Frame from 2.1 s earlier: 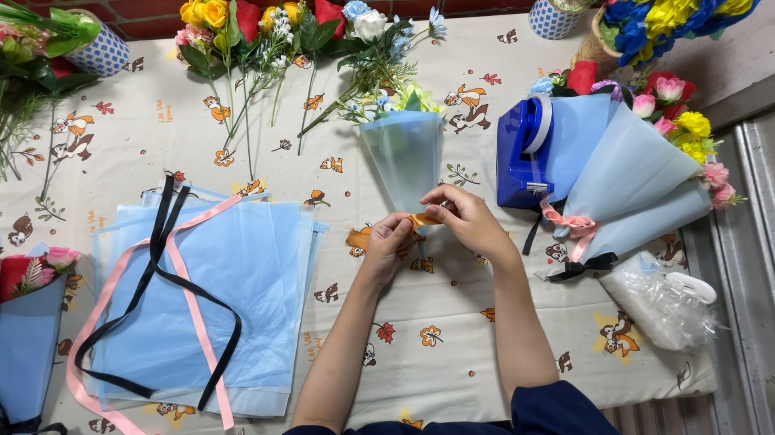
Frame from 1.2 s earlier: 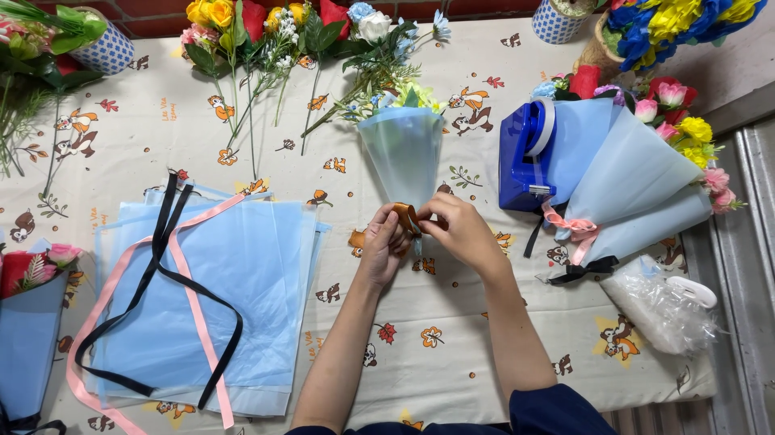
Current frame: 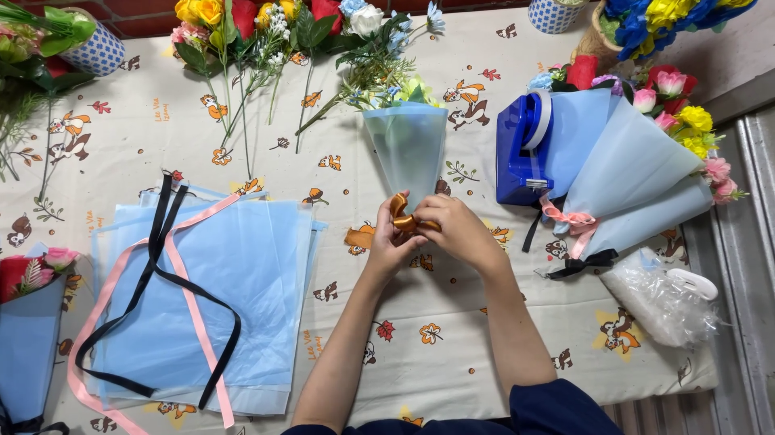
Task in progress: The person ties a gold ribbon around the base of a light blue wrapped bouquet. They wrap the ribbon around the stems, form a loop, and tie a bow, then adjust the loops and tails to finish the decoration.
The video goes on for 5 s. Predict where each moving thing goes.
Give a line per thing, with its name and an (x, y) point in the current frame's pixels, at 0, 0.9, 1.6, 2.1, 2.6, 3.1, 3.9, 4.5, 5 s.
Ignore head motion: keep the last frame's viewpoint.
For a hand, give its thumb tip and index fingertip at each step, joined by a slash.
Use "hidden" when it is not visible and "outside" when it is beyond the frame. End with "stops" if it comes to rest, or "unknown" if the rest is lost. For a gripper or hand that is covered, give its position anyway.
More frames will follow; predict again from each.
left hand: (427, 240)/(404, 198) (392, 211)/(414, 200) (389, 209)/(411, 199) (392, 212)/(412, 198) (396, 214)/(416, 218) (401, 217)/(413, 227) (409, 212)/(421, 206) (411, 219)/(384, 185) (408, 217)/(406, 220)
right hand: (418, 229)/(415, 228) (420, 233)/(423, 229) (406, 226)/(407, 224) (413, 225)/(416, 226) (406, 225)/(408, 226) (411, 215)/(406, 212) (415, 238)/(408, 241) (413, 235)/(405, 210) (417, 217)/(420, 213)

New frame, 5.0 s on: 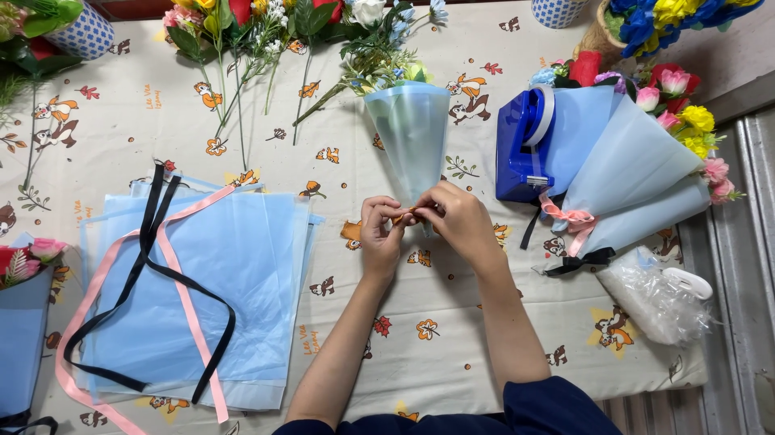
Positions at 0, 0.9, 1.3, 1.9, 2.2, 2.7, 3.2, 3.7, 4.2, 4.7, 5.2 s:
gold ribbon: (402, 219) (408, 211) (436, 206) (449, 205) (444, 204) (432, 221) stops
left hand: (408, 212)/(405, 214) (406, 216)/(401, 218) (422, 219)/(411, 225) (424, 222)/(411, 228) (416, 221)/(402, 227) (390, 205)/(396, 219) (425, 232)/(420, 221) (443, 252)/(444, 240) (428, 228)/(438, 227) (410, 219)/(422, 202) (414, 224)/(411, 197)
right hand: (417, 212)/(420, 208) (417, 217)/(408, 198) (455, 177)/(459, 169) (480, 164)/(487, 161) (478, 164)/(484, 163) (456, 182)/(457, 174) (439, 231)/(444, 234) (433, 198)/(429, 191) (437, 194)/(429, 183) (451, 203)/(449, 181) (468, 195)/(459, 167)

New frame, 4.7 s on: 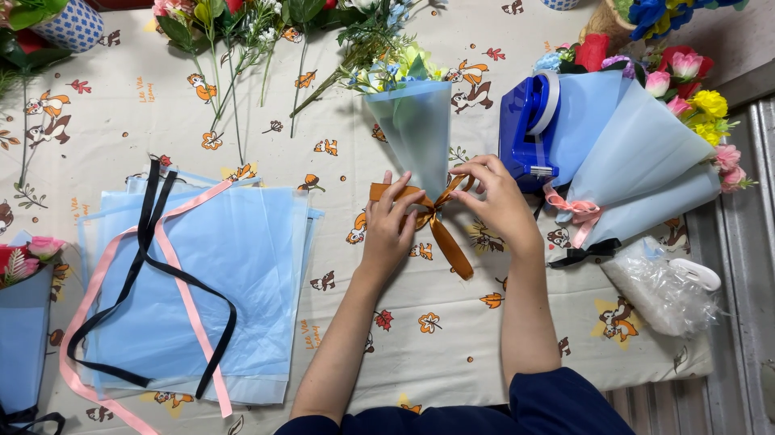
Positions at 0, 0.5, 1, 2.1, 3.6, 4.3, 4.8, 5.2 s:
gold ribbon: (434, 210) (433, 209) (429, 211) (427, 211) (428, 210) (425, 216) stops
left hand: (412, 211)/(424, 193) (416, 215)/(413, 188) (415, 210)/(413, 192) (402, 202)/(397, 190) (431, 216)/(422, 208) (424, 215)/(419, 206) (426, 222)/(423, 216) (422, 214)/(414, 220)
right hand: (454, 194)/(451, 171) (470, 186)/(461, 157) (439, 217)/(429, 216) (433, 212)/(430, 210) (434, 181)/(438, 184) (420, 197)/(416, 202) (416, 199)/(418, 199) (421, 202)/(424, 201)

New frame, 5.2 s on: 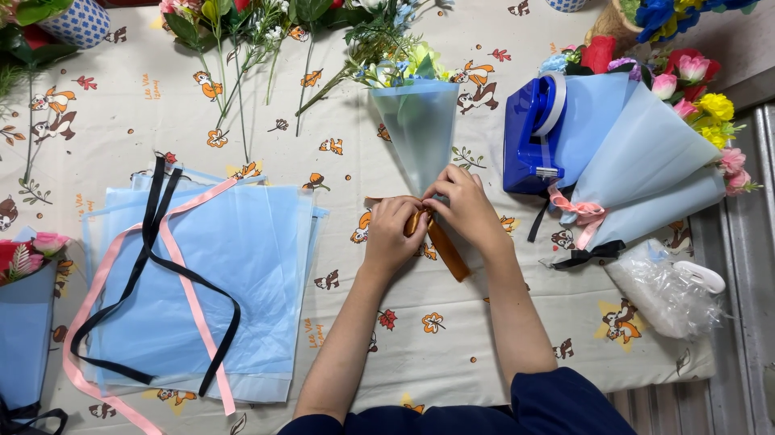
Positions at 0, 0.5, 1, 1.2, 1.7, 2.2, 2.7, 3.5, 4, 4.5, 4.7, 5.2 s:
gold ribbon: (427, 217) (426, 214) (428, 216) (434, 215) (426, 210) (426, 218) (422, 228) (420, 225) (421, 226) (423, 235) (422, 232) (432, 219)
left hand: (426, 214)/(418, 219) (417, 211)/(411, 218) (428, 216)/(421, 223) (419, 212)/(412, 220) (405, 202)/(402, 213) (418, 204)/(411, 212) (425, 211)/(418, 215) (418, 203)/(412, 210) (419, 202)/(414, 208) (388, 214)/(421, 193) (390, 210)/(415, 188) (436, 229)/(419, 203)
right hand: (425, 202)/(428, 201) (423, 202)/(428, 195) (429, 200)/(429, 194) (439, 197)/(435, 193) (452, 211)/(455, 208) (461, 224)/(449, 226) (423, 210)/(428, 203) (436, 222)/(432, 222) (445, 221)/(436, 227) (436, 246)/(437, 214) (417, 248)/(427, 207) (462, 196)/(460, 205)

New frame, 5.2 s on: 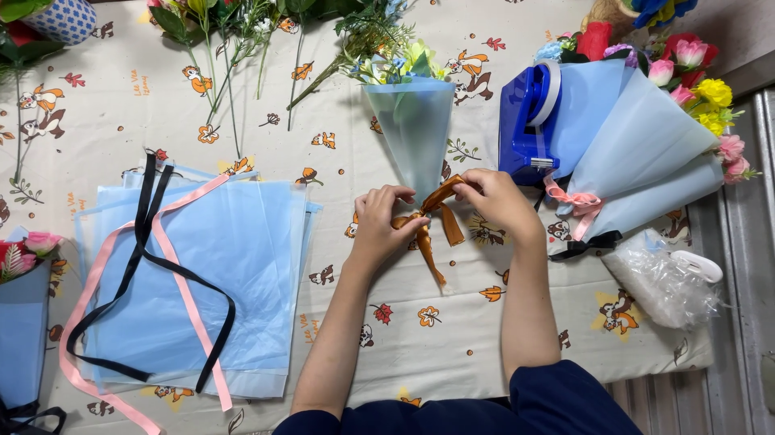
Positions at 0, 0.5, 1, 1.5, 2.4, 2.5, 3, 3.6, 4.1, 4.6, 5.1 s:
light blue wrapped bouquet with pale yellow flowers: (411, 123) (414, 117) (412, 105) stops
gold ribbon: (427, 211) (440, 206) (427, 197) (426, 193) (430, 190) (430, 190) (425, 191) (428, 192) stops
left hand: (432, 221)/(414, 195) (417, 206)/(411, 199) (394, 194)/(391, 184) (423, 202)/(417, 193) (423, 194)/(422, 191) stops
right hand: (458, 188)/(456, 196) (477, 170)/(469, 178) (463, 164)/(456, 171) (435, 188)/(443, 176) (439, 192)/(436, 178) (437, 188)/(436, 178) (441, 191)/(439, 186) (436, 204)/(435, 199) (434, 205)/(433, 200) (433, 199)/(433, 198) (440, 193)/(433, 199)

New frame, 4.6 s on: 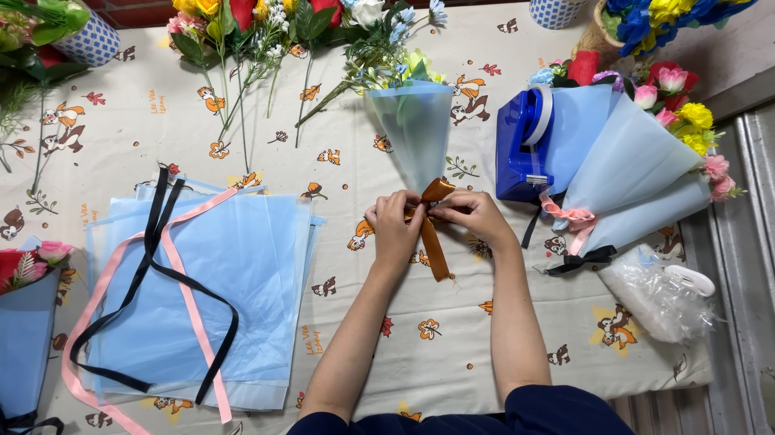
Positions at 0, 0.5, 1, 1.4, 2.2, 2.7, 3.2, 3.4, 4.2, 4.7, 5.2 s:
left hand: (422, 207)/(420, 203) (421, 203)/(424, 202) (429, 221)/(417, 219) (416, 221)/(409, 218) (395, 220)/(410, 229) (392, 205)/(401, 202) (405, 210)/(401, 208) (400, 202)/(396, 199) (397, 201)/(396, 198) (396, 198)/(395, 197) (394, 195)/(394, 195)
right hand: (433, 213)/(432, 213) (439, 207)/(432, 213) (435, 213)/(444, 210) (437, 214)/(442, 206) (428, 207)/(443, 188) (425, 197)/(428, 195) (452, 182)/(455, 195) (454, 183)/(460, 196) (428, 206)/(416, 203) (424, 202)/(425, 199) (424, 204)/(429, 203)

